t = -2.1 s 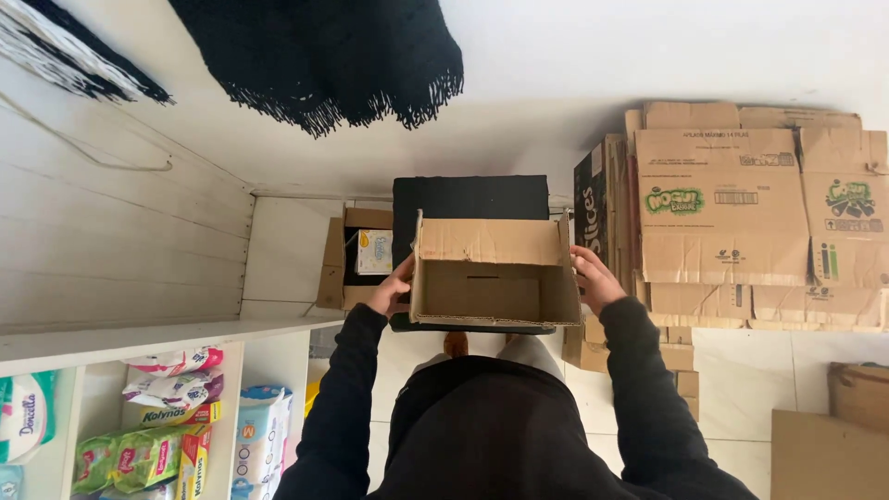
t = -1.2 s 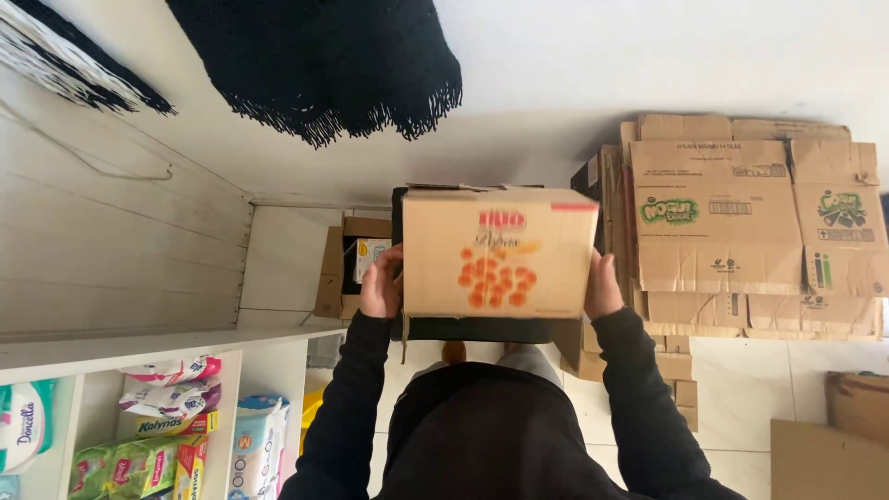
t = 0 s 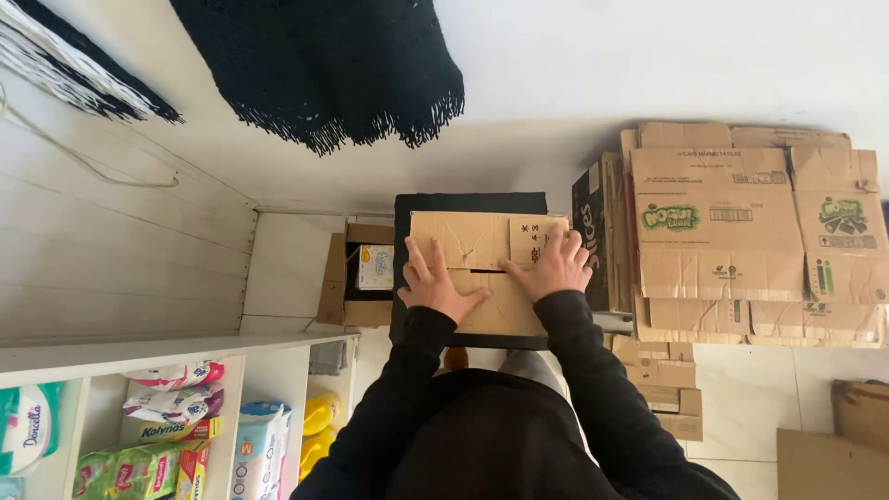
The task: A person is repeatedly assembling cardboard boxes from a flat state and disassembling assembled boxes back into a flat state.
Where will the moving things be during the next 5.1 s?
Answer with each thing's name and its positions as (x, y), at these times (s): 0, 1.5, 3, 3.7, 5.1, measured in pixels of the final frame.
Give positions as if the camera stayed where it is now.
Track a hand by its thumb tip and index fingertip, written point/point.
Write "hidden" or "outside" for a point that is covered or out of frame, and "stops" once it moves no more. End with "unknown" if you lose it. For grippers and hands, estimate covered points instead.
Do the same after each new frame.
Trio Pepas printed cardboard box: (488, 272) (470, 270) (418, 287) (523, 282) (767, 217)
left hand: (488, 297)/(433, 238) (379, 247)/(370, 245) (353, 280)/(353, 263) (303, 294)/(354, 273) (661, 238)/(619, 232)
right hand: (501, 267)/(558, 229) (598, 296)/(587, 268) (523, 313)/(539, 293) (654, 341)/(668, 304) (869, 278)/outside

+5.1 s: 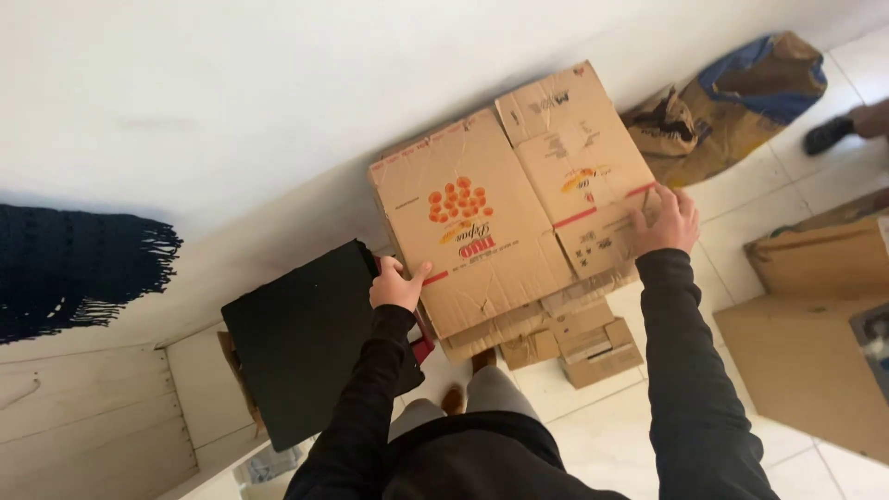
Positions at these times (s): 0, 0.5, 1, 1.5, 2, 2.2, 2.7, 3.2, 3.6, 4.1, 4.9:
small square brown taped cardboard box: (528, 347) (528, 347) (528, 347) (528, 347) (528, 347) (527, 344) (536, 395) (542, 466) (416, 462) (332, 405) (305, 360)
left hand: (430, 266)/(399, 273) (464, 404)/(436, 398) (498, 454)/(480, 439) (517, 399)/(504, 394) (519, 351)/(495, 350) (532, 350)/(516, 351) (533, 399)/(514, 387) (499, 499)/(492, 463) outside/(351, 489) (304, 474)/(266, 447) (302, 395)/(241, 375)
right hand: (633, 211)/(656, 189) (588, 419)/(610, 409) outside (548, 423)/(552, 416) (550, 361)/(570, 346) (549, 359)/(569, 346) (560, 426)/(579, 407) outside/(604, 485) (443, 489)/(459, 439) (353, 427)/(354, 379) (273, 368)/(302, 318)

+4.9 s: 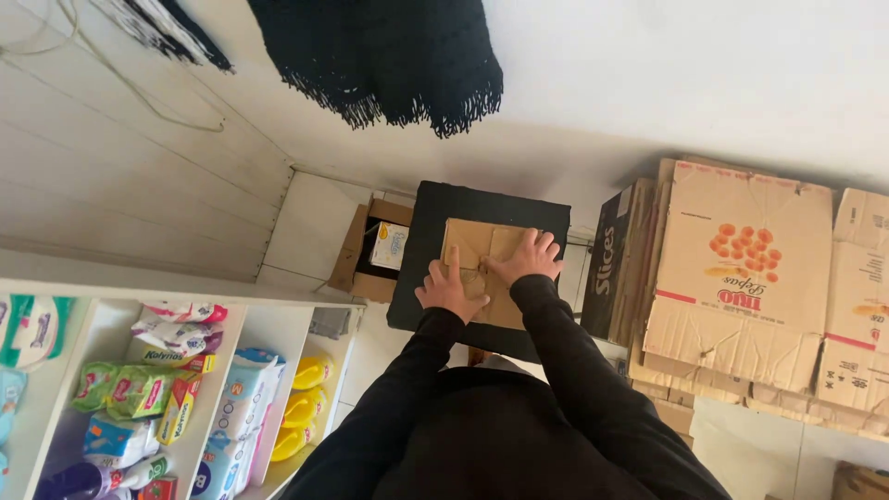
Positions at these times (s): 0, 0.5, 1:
left hand: (486, 299)/(454, 246) (471, 296)/(444, 236) (415, 271)/(425, 245)
right hand: (482, 260)/(532, 239) (490, 258)/(529, 244) (566, 266)/(557, 258)

